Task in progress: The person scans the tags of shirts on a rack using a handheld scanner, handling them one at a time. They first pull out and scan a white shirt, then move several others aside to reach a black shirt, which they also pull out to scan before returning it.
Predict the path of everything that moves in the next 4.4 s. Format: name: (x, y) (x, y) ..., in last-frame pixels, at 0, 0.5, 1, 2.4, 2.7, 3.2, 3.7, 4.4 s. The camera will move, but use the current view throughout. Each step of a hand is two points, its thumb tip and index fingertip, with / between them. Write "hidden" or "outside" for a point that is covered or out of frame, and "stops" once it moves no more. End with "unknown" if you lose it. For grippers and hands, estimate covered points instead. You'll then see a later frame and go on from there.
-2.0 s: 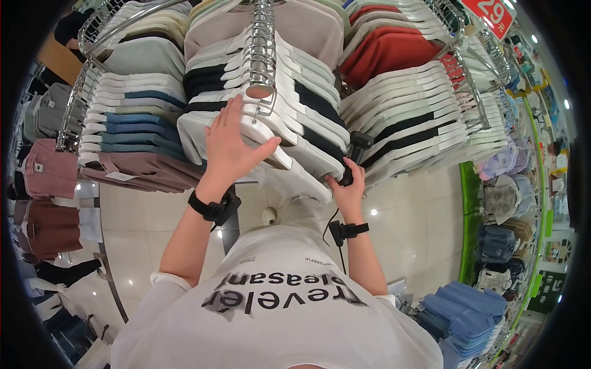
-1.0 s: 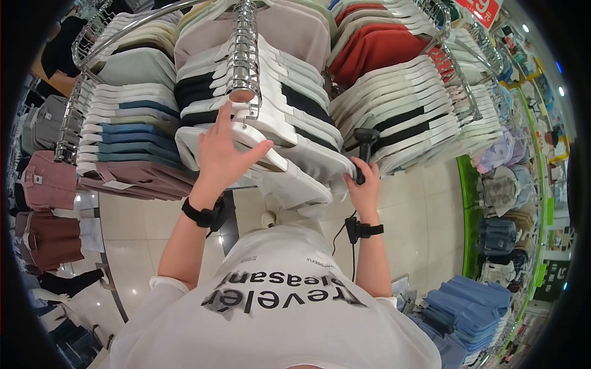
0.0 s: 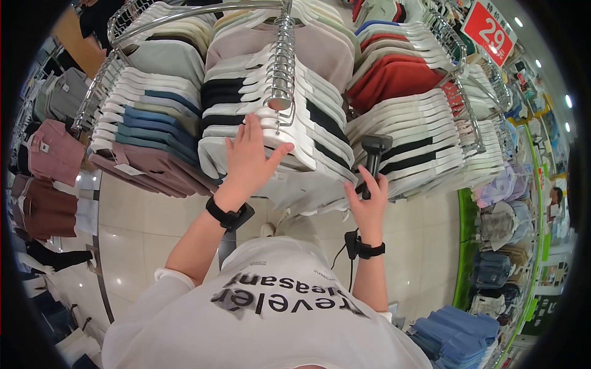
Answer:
black handheld barcode scanner: (373, 158) (345, 146) (346, 143) (349, 129) (352, 130) (406, 141) (432, 130) (428, 128)
white shirt on hanger: (282, 178) (272, 176) (269, 174) (270, 167) (271, 166) (265, 161) (289, 166) (289, 166)
left hand: (291, 149)/(250, 117) (268, 157)/(253, 122) (246, 150)/(228, 107) (244, 150)/(227, 113) (242, 148)/(228, 114) (256, 155)/(239, 118) (292, 112)/(268, 100) (290, 108)/(268, 103)
right hand: (348, 185)/(361, 167) (323, 179)/(333, 159) (321, 178)/(333, 154) (324, 164)/(338, 139) (325, 170)/(341, 141) (387, 171)/(396, 155) (424, 155)/(427, 142) (424, 153)/(424, 141)

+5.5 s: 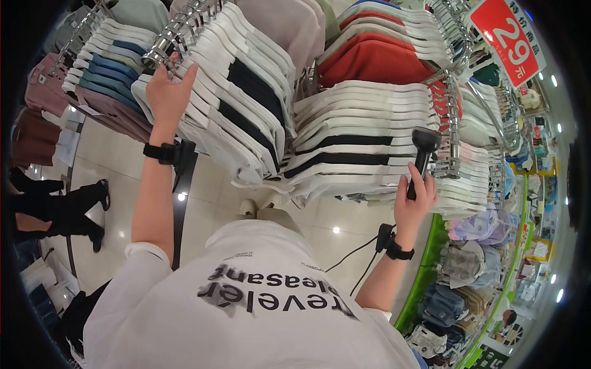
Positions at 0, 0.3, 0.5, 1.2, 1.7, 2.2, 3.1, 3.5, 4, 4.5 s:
black handheld barcode scanner: (423, 152) (413, 143) stops
left hand: (196, 65)/(175, 58) (191, 70)/(160, 62) (195, 107)/(173, 107) (330, 181)/(324, 170) (324, 181)/(321, 167) (318, 182)/(314, 173) (278, 205)/(278, 205) (292, 167)/(297, 162) (319, 172)/(320, 161) (318, 158)/(317, 153)

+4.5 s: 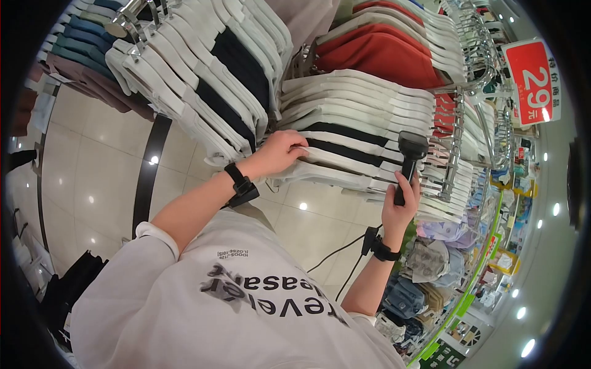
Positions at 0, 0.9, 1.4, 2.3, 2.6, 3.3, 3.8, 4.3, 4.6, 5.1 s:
black handheld barcode scanner: (411, 156) (409, 158) (409, 157) (406, 160) (405, 160) (406, 158) (406, 158) (407, 158) (407, 160) (398, 158)
black shirt on hanger: (340, 150) (340, 150) (340, 150) (336, 164) (334, 159) (327, 159) (329, 158) (337, 159) stops
white shirt on hanger: (342, 140) (342, 140) (342, 140) (342, 140) (342, 140) (342, 140) (342, 140) (338, 146) stops
left hand: (305, 153)/(305, 147) (267, 186)/(274, 184) (268, 160)/(279, 155) (305, 170)/(316, 157) (302, 149)/(304, 140) (279, 160)/(285, 156) (249, 176)/(256, 173) (304, 164)/(310, 149) (304, 166)/(311, 159) (309, 159)/(311, 159)

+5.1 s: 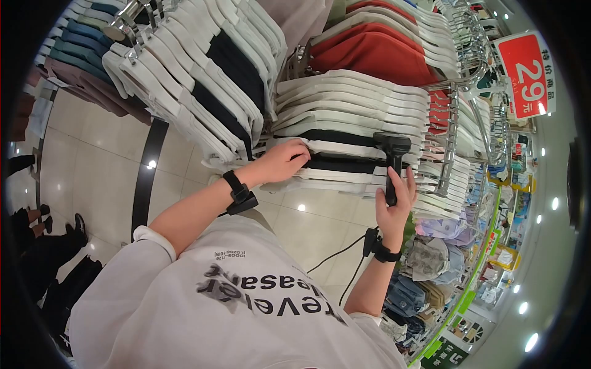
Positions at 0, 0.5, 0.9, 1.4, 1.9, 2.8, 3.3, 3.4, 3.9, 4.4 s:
left hand: (305, 158)/(307, 159) (303, 146)/(308, 130) (303, 141)/(304, 123) (287, 157)/(290, 152) (253, 163)/(256, 158) (307, 147)/(315, 131) (284, 154)/(287, 146) (276, 154)/(278, 147) (263, 148)/(264, 147) (316, 126)/(318, 120)

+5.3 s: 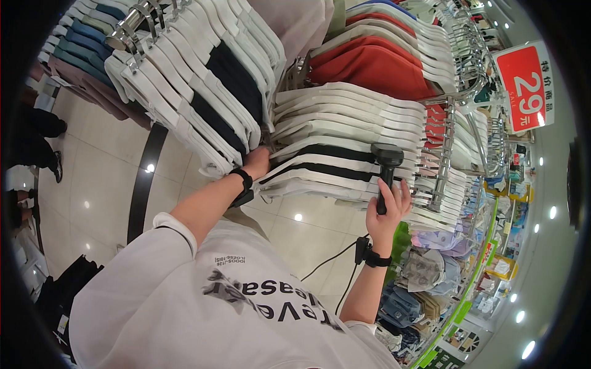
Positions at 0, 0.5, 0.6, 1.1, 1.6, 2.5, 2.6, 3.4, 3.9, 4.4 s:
left hand: (266, 161)/(268, 159) (271, 148)/(274, 144) (289, 140)/(292, 135) (318, 134)/(319, 125) (294, 137)/(293, 133) (256, 169)/(253, 167) (258, 168)/(256, 166) (189, 96)/(178, 86) (170, 39)/(153, 31) (169, 40)/(152, 35)

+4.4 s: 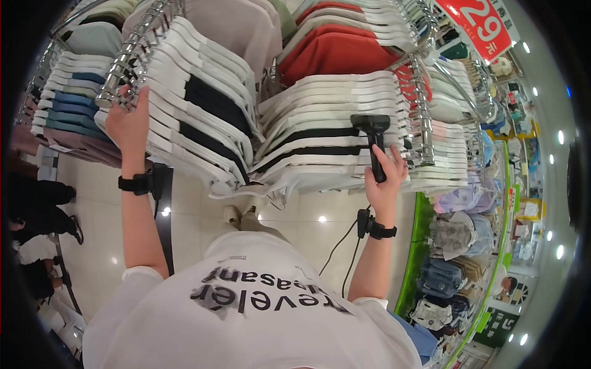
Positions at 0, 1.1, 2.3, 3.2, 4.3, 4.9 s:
black handheld barcode scanner: (373, 135) (407, 186) (396, 141) (390, 144) (394, 149) (396, 149)
right hand: (370, 171)/(371, 148) (382, 210)/(393, 203) (380, 162)/(389, 158) (377, 162)/(389, 153) (378, 168)/(384, 166) (378, 164)/(385, 164)

